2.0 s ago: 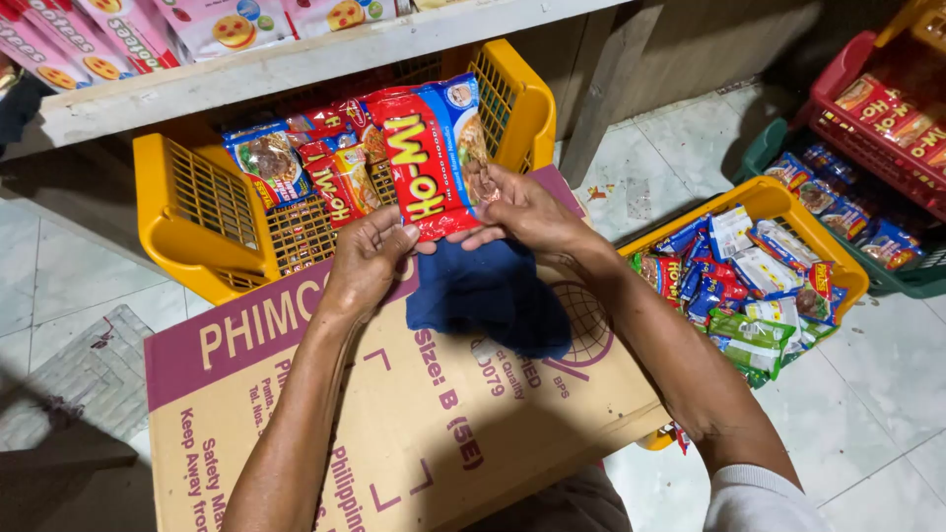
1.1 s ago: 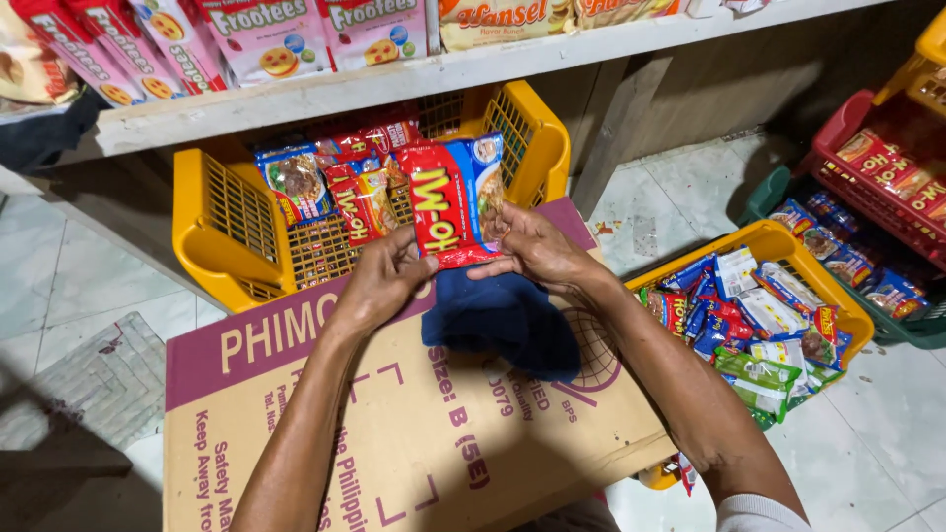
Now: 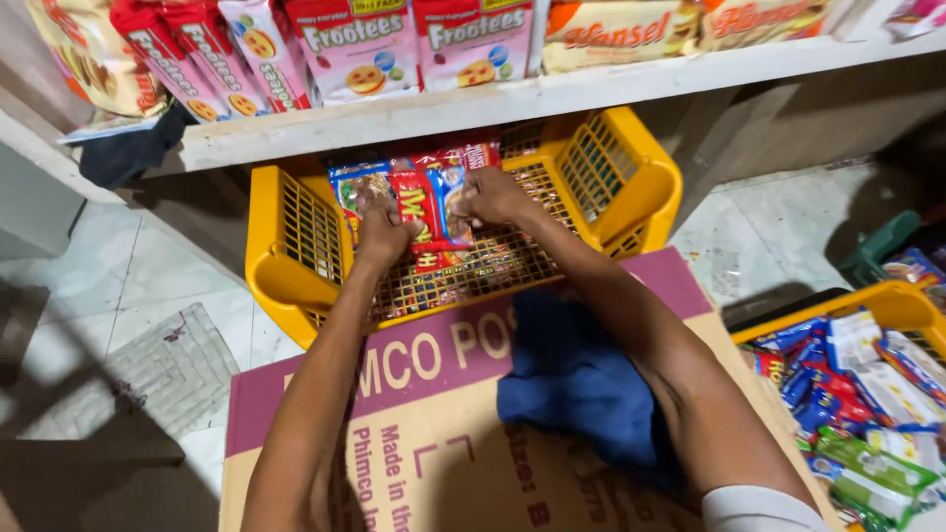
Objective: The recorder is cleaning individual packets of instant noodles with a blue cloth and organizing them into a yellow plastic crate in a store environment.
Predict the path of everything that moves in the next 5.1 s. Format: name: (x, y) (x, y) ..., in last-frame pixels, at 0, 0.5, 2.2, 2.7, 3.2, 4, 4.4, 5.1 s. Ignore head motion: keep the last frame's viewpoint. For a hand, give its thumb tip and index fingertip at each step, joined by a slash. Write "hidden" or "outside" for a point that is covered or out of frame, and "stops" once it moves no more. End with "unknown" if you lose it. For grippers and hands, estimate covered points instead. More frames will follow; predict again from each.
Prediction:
red and blue Ho-Mi noodle packet: (432, 208) (436, 241) (455, 233) stops
red and blue Ho-Mi noodle packet: hidden hidden (710, 378) (745, 383) (788, 390) (696, 322) (712, 319) (534, 197)
blue cloth: (584, 384) (584, 384) (584, 384) (584, 384) (584, 384) (584, 384) (584, 384) (626, 383)
left hand: (418, 230)/(408, 219) (420, 261)/(417, 254) unknown
right hand: (460, 211)/(463, 208) (463, 222)/(460, 228) (741, 415)/(747, 405) (766, 405)/(768, 393) (812, 423)/(822, 427) (734, 349)/(757, 337) (768, 316)/(768, 262) (618, 318)/(617, 300)

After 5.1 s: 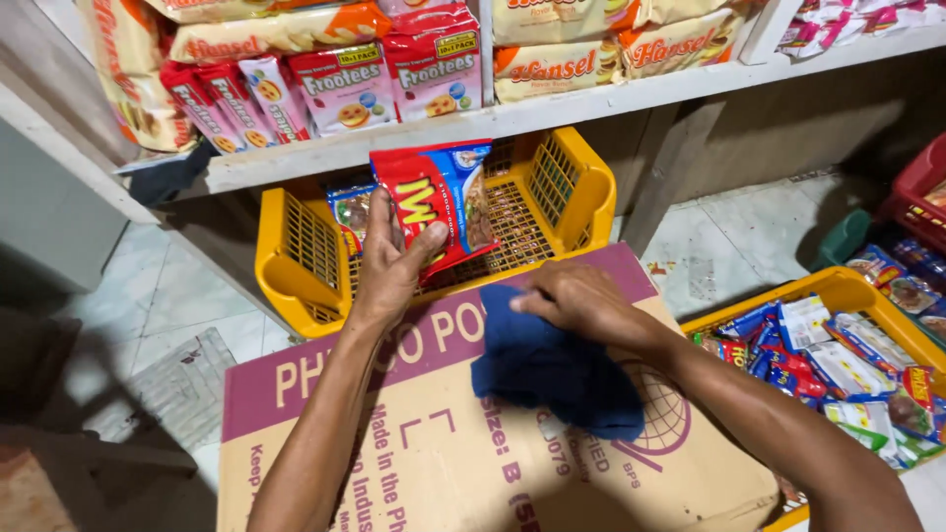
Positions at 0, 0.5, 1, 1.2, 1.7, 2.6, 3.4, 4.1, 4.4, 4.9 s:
red and blue Ho-Mi noodle packet: (436, 204) (461, 257) (470, 269) (489, 275) (492, 285) (488, 256) (445, 235) (446, 237) (473, 246) (508, 252)
blue cloth: (550, 366) (540, 317) (535, 330) (548, 335) (554, 330) (562, 334) (544, 350) (562, 329) (562, 330) (536, 343)
left hand: (447, 230)/(411, 183) (454, 241)/(451, 243) (454, 247)/(470, 252) (451, 238)/(505, 247) (443, 262)/(502, 262) (488, 265)/(500, 269) (458, 256)/(453, 245) (460, 255)/(456, 239) (484, 264)/(458, 237) (458, 271)/(492, 267)
right hand: (523, 301)/(528, 290) (552, 219)/(547, 215) (506, 283)/(508, 249) (507, 283)/(504, 249) (516, 265)/(520, 231) (535, 256)/(554, 222) (497, 322)/(483, 312) (540, 263)/(544, 240) (554, 236)/(539, 261) (490, 308)/(484, 289)

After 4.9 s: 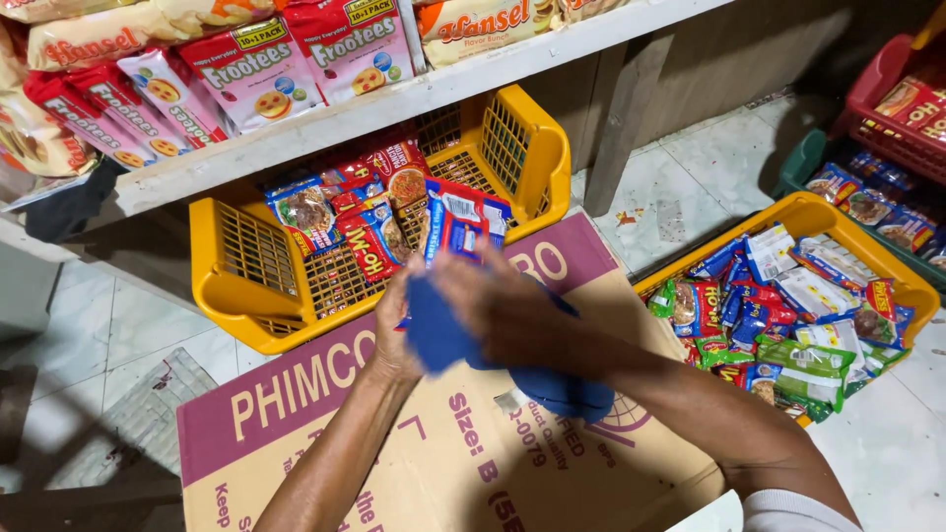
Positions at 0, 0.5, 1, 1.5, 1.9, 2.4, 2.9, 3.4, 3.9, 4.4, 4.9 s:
red and blue Ho-Mi noodle packet: (463, 233) (455, 251) (467, 293) (455, 288) (437, 279) (405, 268) (399, 260) (334, 222) (390, 236) (411, 260) (437, 234)
blue cloth: (503, 332) (503, 334) (524, 333) (525, 336) (533, 327) (523, 334) (510, 327) (509, 362) stops
left hand: (408, 263)/(446, 253) (402, 267)/(441, 260) (483, 328)/(468, 270) (479, 319)/(467, 280) (455, 281)/(439, 260) (404, 268)/(403, 247) (396, 256)/(391, 245) (359, 210)/(339, 208) (341, 220)/(341, 203) (350, 223)/(358, 224) (395, 234)/(385, 216)
right hand: (447, 303)/(437, 284) (455, 347)/(428, 331) (475, 302)/(460, 276) (492, 290)/(452, 269) (496, 275)/(479, 239) (470, 308)/(455, 262) (452, 333)/(426, 314) (437, 296)/(417, 231) (416, 227)/(403, 228) (442, 173)/(431, 187) (471, 155)/(461, 177)

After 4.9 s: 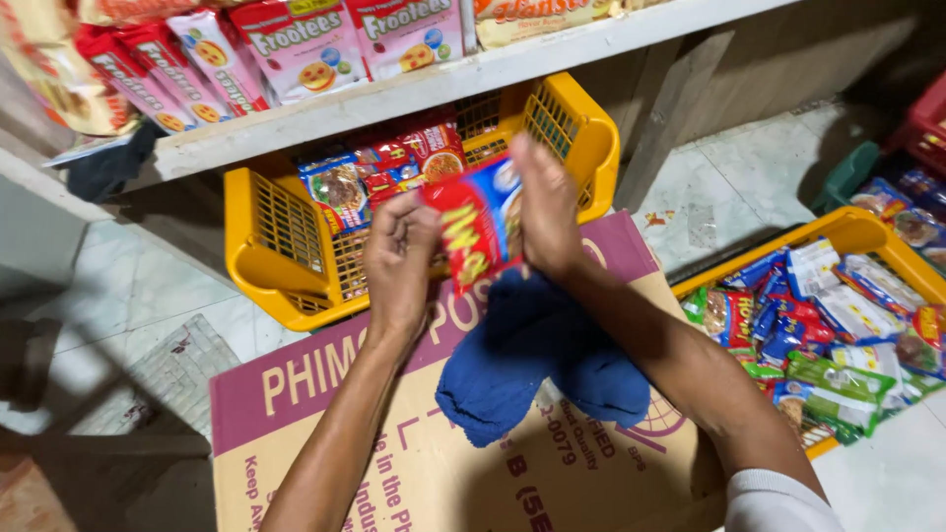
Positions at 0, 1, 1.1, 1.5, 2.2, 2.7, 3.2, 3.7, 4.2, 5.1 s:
red and blue Ho-Mi noodle packet: (476, 222) (399, 163) (406, 159) (422, 162) (394, 158) (398, 233) (404, 257) (403, 256) (413, 238) (413, 238)
left hand: (435, 219)/(425, 200) (419, 225)/(422, 214) (428, 231)/(427, 220) (410, 226)/(390, 193) (379, 207)/(363, 173) (380, 252)/(382, 251) (383, 263)/(381, 257) (387, 266)/(392, 260) (382, 268)/(378, 264) (349, 284)/(355, 281)
right hand: (518, 142)/(505, 165) (480, 199)/(471, 174) (482, 197)/(472, 169) (476, 199)/(473, 155) (423, 182)/(420, 149) (419, 245)/(434, 229) (432, 250)/(448, 250) (430, 235)/(432, 237) (424, 228)/(425, 220) (781, 443)/(779, 430)

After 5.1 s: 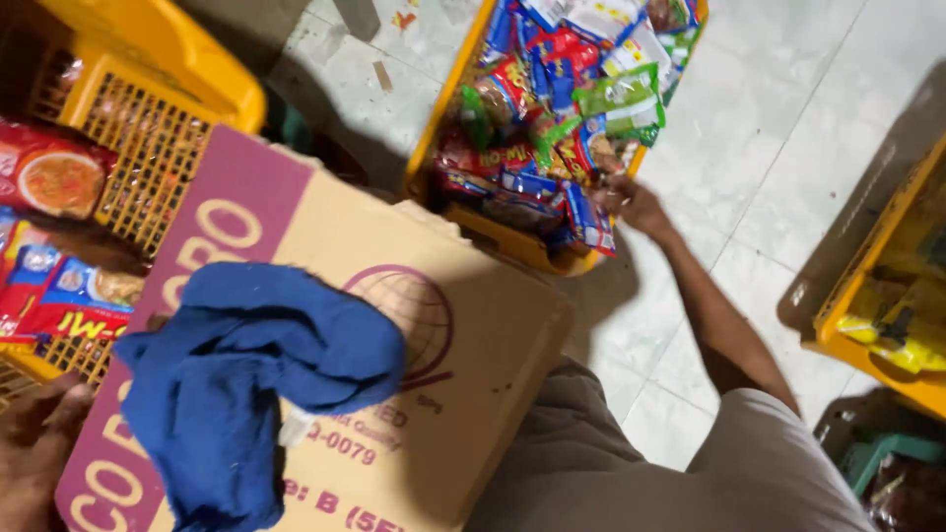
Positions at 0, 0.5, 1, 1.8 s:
right hand: (605, 199)/(599, 187) (565, 191)/(567, 175) (468, 155)/(475, 154) (566, 98)/(568, 103)

